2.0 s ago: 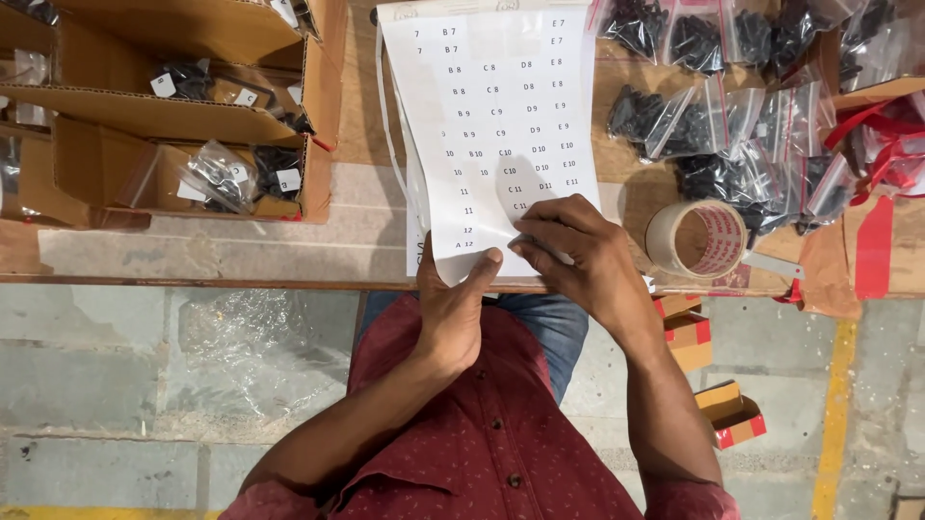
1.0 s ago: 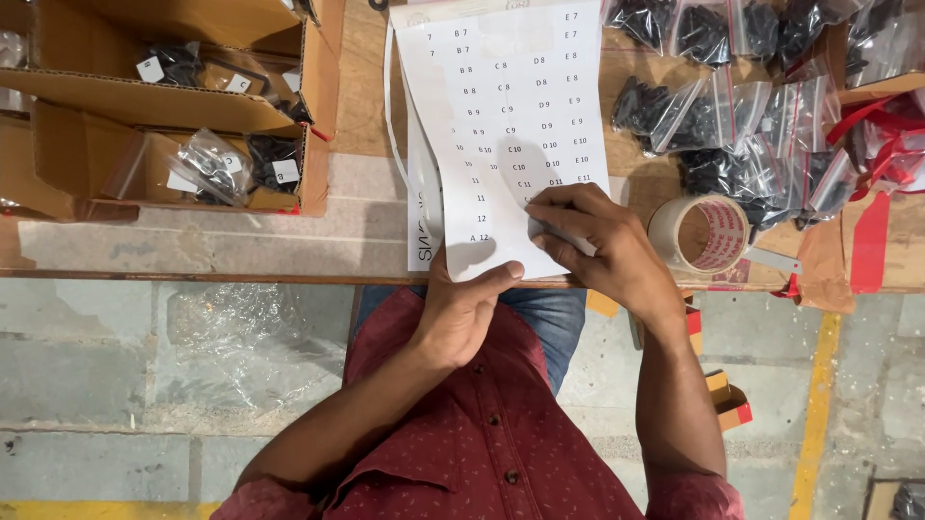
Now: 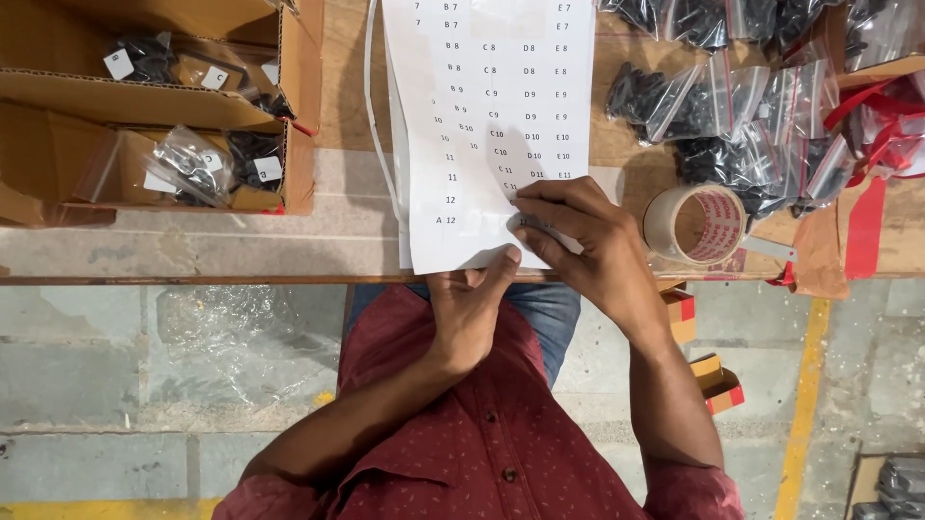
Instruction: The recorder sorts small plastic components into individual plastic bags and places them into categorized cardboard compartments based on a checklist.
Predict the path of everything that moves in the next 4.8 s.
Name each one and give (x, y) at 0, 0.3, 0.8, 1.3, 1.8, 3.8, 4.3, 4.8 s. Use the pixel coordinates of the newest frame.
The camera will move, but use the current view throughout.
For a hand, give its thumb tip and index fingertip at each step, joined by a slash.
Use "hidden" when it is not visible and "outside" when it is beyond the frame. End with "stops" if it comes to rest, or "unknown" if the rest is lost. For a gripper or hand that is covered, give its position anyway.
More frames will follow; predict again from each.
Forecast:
clear zip bag with hex key: hidden hidden hidden hidden hidden hidden (653, 106) (609, 131)
small white letter sticker: hidden hidden hidden (572, 210) (552, 241) (726, 250) (665, 140) (626, 160)
left hand: (510, 258)/(497, 254) (512, 260)/(500, 240) (517, 263)/(501, 253) (490, 296)/(504, 306) (522, 255)/(554, 255) unknown
right hand: (522, 238)/(519, 202) (515, 233)/(515, 204) (521, 230)/(517, 208) (578, 219)/(581, 207) (572, 277)/(595, 241) (760, 256)/(764, 246) (697, 150)/(697, 141) (608, 173)/(637, 146)

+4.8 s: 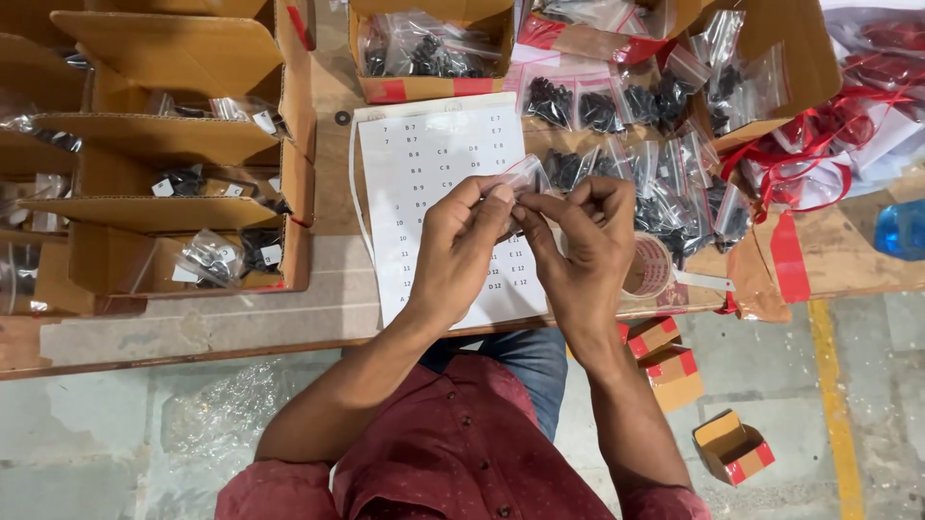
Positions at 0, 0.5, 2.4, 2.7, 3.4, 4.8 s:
clear zip bag with hex key: (520, 188) (512, 211) (397, 85) (366, 160) (294, 165) (261, 150)
small white letter sticker: (542, 206) (514, 224) hidden (338, 150) (248, 142) (248, 142)
left hand: (505, 192)/(526, 187) (494, 212)/(520, 211) unknown
right hand: (518, 215)/(531, 194) (525, 211)/(523, 207) (382, 129)/(407, 135) (384, 152)/(393, 141) (376, 143)/(349, 137) (342, 145)/(312, 158)

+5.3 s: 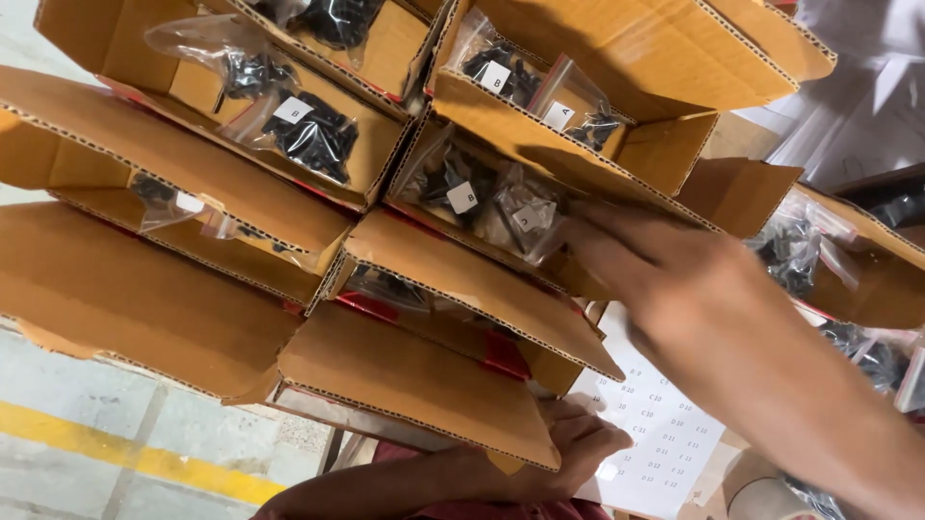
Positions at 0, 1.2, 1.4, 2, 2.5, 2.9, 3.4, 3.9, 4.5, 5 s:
white printed label sheet: (658, 416) (658, 416) (658, 416) (673, 412) (663, 405) (658, 398) (648, 388) (652, 385) (644, 369) (632, 358)
small white letter sticker: hidden hidden hidden hidden hidden hidden hidden hidden (639, 481) (697, 446)
left hand: (602, 450)/(617, 435) (586, 439)/(601, 422) (577, 475)/(580, 442) (640, 499)/(593, 382) (604, 507)/(606, 445) (611, 515)/(607, 455) outside/(603, 453) outside/(607, 459) (606, 519)/(602, 445) outside
right hand: (667, 301)/(581, 233) (666, 474)/(663, 458) (675, 477)/(669, 467) (679, 496)/(677, 489) (638, 517)/(658, 490) (639, 516)/(648, 497) (636, 507)/(643, 489) (636, 515)/(644, 499) (640, 490)/(646, 474) (706, 453)/(703, 453)

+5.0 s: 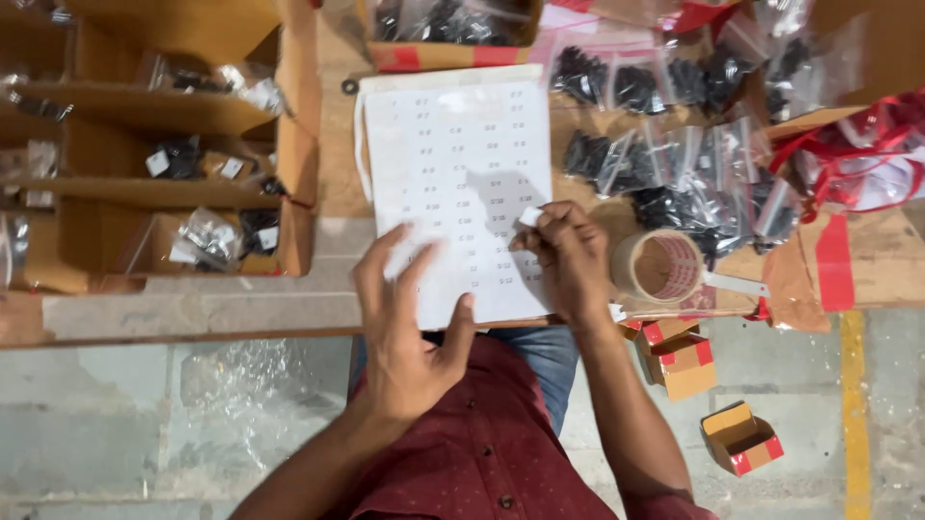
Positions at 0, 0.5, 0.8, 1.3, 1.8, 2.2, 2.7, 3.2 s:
clear zip bag with hex key: hidden hidden hidden hidden (568, 116) (551, 166) (547, 199) (537, 211)
small white letter sticker: (530, 217) (508, 231) (496, 240) (494, 242) (630, 204) (574, 187) (548, 215) (531, 231)
left hand: (471, 281)/(430, 227) outside outside outside (593, 125)/(606, 104) (549, 218)/(570, 175) (517, 233)/(539, 203) (495, 241)/(518, 216)
right hand: (544, 219)/(537, 218) (535, 240)/(531, 235) (530, 245)/(530, 242) (532, 249)/(530, 244) (649, 218)/(653, 216) (572, 208)/(588, 198) (556, 223)/(598, 164) (543, 203)/(569, 152)

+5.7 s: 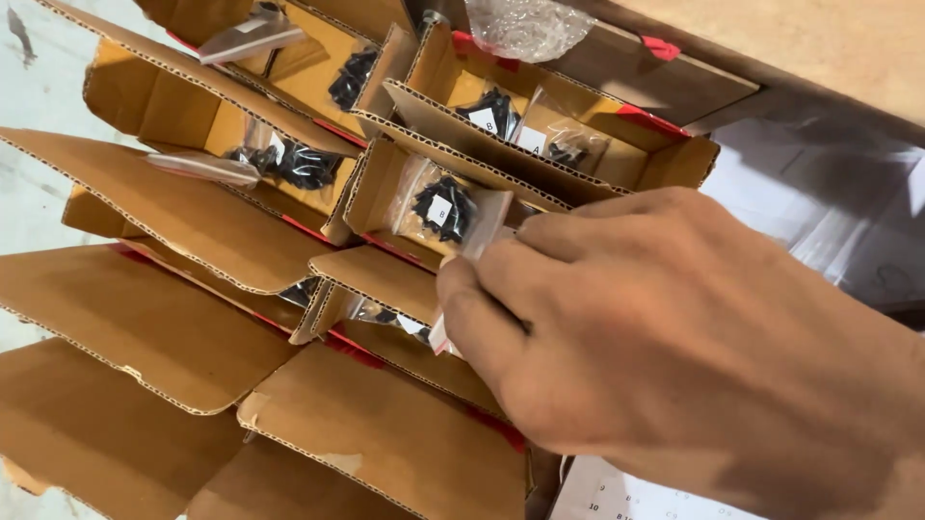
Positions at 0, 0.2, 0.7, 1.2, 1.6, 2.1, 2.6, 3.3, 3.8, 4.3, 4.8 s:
white printed label sheet: (650, 498) (650, 498) (650, 498) (650, 498) (650, 498) outside outside outside outside outside outside
clear zip bag with hex key: (474, 253) (474, 243) (554, 271) (554, 271) hidden hidden hidden hidden hidden hidden hidden
right hand: (538, 337)/(493, 254) (559, 323)/(495, 246) (786, 351)/(718, 310) unknown

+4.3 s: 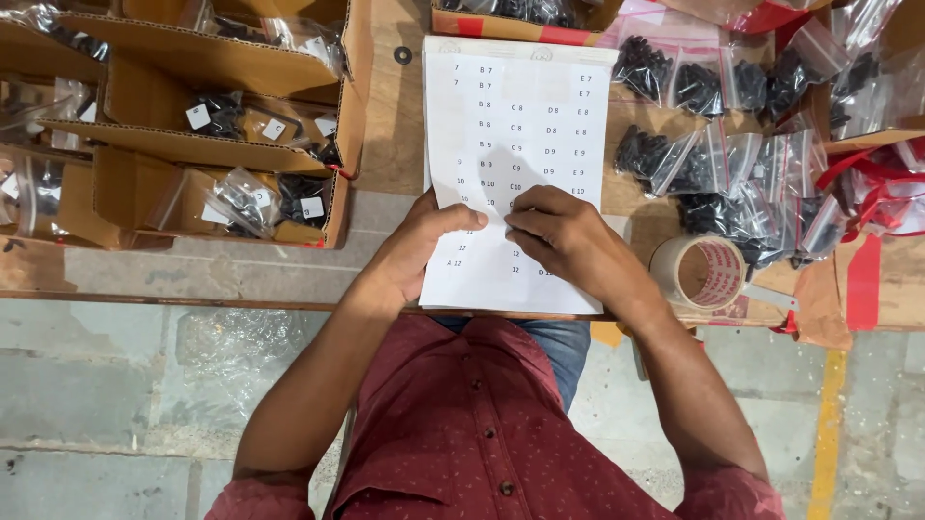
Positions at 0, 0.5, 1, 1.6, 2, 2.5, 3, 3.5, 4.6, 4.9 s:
clear zip bag with hex key: hidden hidden hidden hidden hidden hidden hidden hidden (649, 163) (625, 186)
small white letter sticker: hidden hidden hidden (570, 236) (551, 243) (605, 225) (581, 231) (586, 231) (673, 200) (632, 206)
left hand: (478, 220)/(485, 188) (480, 221)/(487, 190) (478, 222)/(479, 189) (533, 313)/(506, 240) (513, 285)/(544, 247) (581, 255)/(575, 200) outside outside (632, 148)/(627, 150) (605, 169)/(608, 177)
right hand: (513, 242)/(510, 221) (518, 244)/(511, 222) (520, 223)/(516, 205) (573, 246)/(582, 239) (571, 274)/(583, 231) (605, 228)/(605, 220) (582, 237)/(583, 231) (588, 237)/(590, 232) (689, 209)/(682, 203) (649, 207)/(650, 197)

